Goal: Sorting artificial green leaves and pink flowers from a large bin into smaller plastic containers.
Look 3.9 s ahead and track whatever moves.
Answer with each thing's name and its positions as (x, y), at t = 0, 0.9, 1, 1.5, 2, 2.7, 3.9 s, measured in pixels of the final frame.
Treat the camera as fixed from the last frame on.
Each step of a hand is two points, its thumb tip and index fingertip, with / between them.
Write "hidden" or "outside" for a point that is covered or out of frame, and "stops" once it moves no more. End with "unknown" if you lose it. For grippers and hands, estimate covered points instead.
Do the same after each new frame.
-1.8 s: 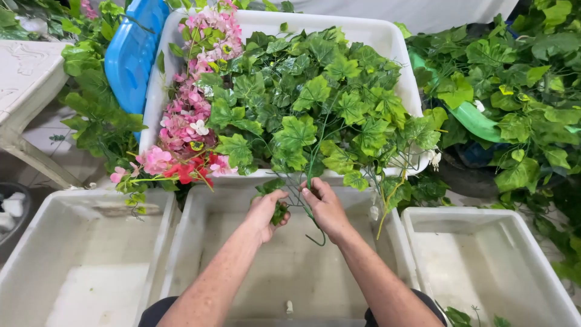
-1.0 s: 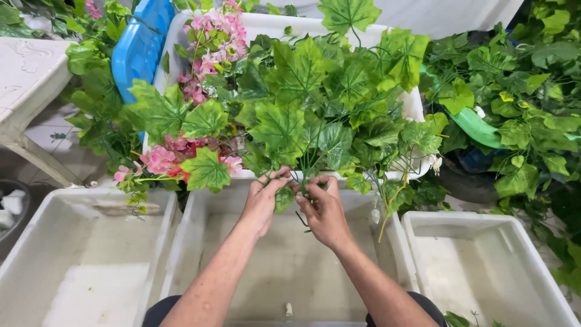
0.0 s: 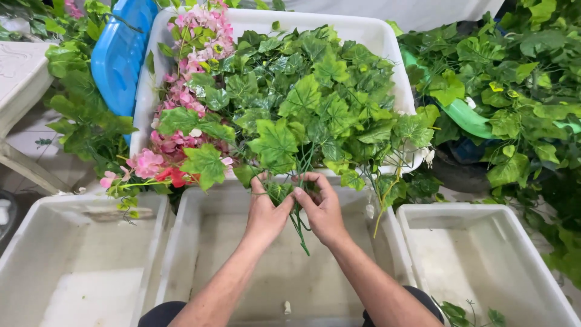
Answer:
bunch of light green artificial leaves: (286, 127) (337, 120) (349, 148) (240, 134) (262, 115) (253, 116) (275, 102)
left hand: (296, 192)/(268, 176) (295, 218)/(300, 183) (289, 207)/(295, 184) (272, 188)/(268, 174) (276, 180)/(275, 172) (280, 185)/(289, 187) (297, 193)/(295, 182)
right hand: (299, 190)/(299, 178) (299, 186)/(297, 177) (295, 194)/(288, 181) (321, 184)/(320, 161) (310, 194)/(309, 172) (300, 190)/(304, 179) (302, 187)/(307, 170)

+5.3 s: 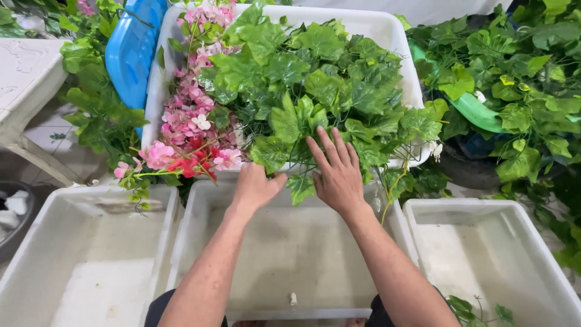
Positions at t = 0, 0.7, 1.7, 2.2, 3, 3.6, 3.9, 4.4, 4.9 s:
bunch of light green artificial leaves: (290, 104) (306, 104) (453, 129) outside outside outside outside outside outside
left hand: (279, 177)/(272, 185) (280, 184)/(283, 185) (355, 170)/(344, 177) (525, 266)/(514, 231) (535, 316)/(537, 306) outside/(495, 320) outside/(478, 322) outside outside/(516, 319)
right hand: (316, 171)/(307, 138) (314, 172)/(305, 144) (424, 164)/(426, 137) (568, 290)/outside outside outside outside outside outside

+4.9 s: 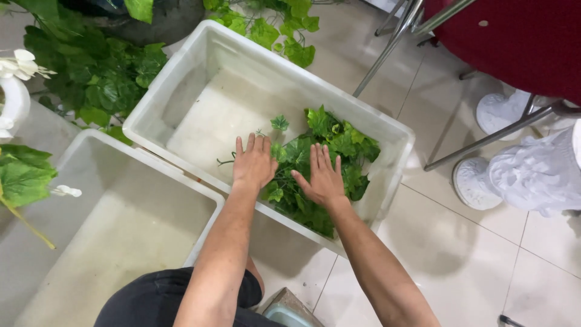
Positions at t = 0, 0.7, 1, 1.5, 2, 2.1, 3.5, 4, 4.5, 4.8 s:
left hand: (274, 159)/(267, 139) (172, 97)/(141, 57) outside outside outside outside outside outside outside outside
right hand: (290, 173)/(312, 148) (190, 90)/(186, 38) outside outside outside outside outside outside outside outside

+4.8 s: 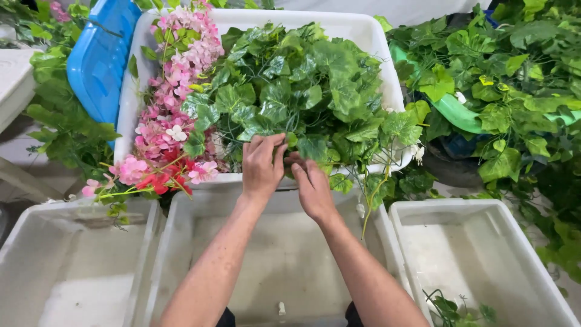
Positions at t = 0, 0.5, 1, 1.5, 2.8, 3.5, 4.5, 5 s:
bunch of variegated green artificial leaves: (286, 95) (287, 111) (295, 100) (303, 100) (297, 114) (267, 92) (291, 102) (293, 126)
left hand: (286, 144)/(285, 137) (292, 183)/(297, 162) (260, 154)/(246, 152) (264, 162)/(254, 136) (290, 183)/(281, 157) (257, 167)/(255, 154) (270, 166)/(262, 140) (291, 171)/(291, 172)
right hand: (287, 161)/(286, 166) (299, 157)/(296, 155) (310, 165)/(310, 161) (322, 165)/(321, 160) (282, 180)/(291, 166) (302, 171)/(299, 165) (289, 195)/(282, 164) (290, 178)/(299, 181)

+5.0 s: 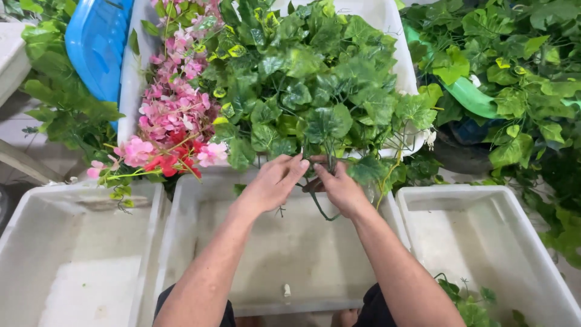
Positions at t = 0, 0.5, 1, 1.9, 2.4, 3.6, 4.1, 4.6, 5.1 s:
bunch of variegated green artificial leaves: (304, 109) (306, 135) (305, 140) (352, 108) (374, 102) (347, 90) (330, 86) (311, 89) (293, 79)
left hand: (304, 156)/(301, 157) (275, 143)/(259, 120) (260, 144)/(237, 114) (229, 130)/(208, 105) (238, 139)/(237, 125) (326, 178)/(323, 156) (318, 165)/(319, 164) (317, 161)/(298, 147) (284, 150)/(282, 148)
right hand: (300, 163)/(308, 167) (322, 239)/(315, 229) (338, 242)/(338, 245) (391, 179)/(384, 168) (411, 162)/(410, 149) (330, 159)/(335, 147) (314, 167)/(323, 152) (321, 161)/(308, 165) (315, 168)/(311, 151)

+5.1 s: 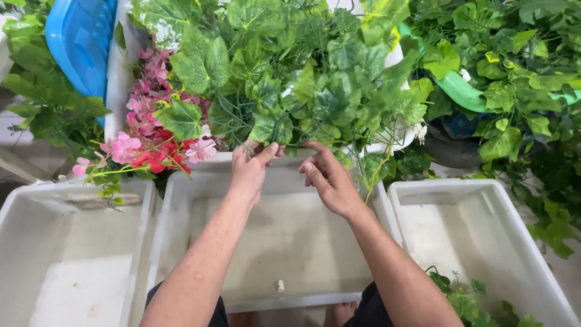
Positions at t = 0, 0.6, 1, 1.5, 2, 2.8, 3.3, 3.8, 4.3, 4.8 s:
bunch of variegated green artificial leaves: (286, 73) (310, 80) (316, 91) (326, 93) (323, 94) (320, 100) (304, 105) (306, 119) (294, 121) (285, 135)
left hand: (278, 145)/(276, 143) (292, 144)/(283, 149) (282, 144)/(281, 151) (290, 145)/(286, 157) (289, 148)/(287, 147) (288, 155)/(261, 127) (275, 155)/(257, 130) (267, 168)/(257, 143) (250, 180)/(239, 153) (235, 195)/(228, 170)
right hand: (309, 163)/(305, 145) (325, 149)/(329, 153) (321, 151)/(322, 148) (315, 166)/(320, 147) (317, 161)/(317, 146) (351, 156)/(354, 145) (361, 150)/(364, 124) (347, 181)/(344, 125) (344, 163)/(341, 124) (342, 177)/(317, 118)

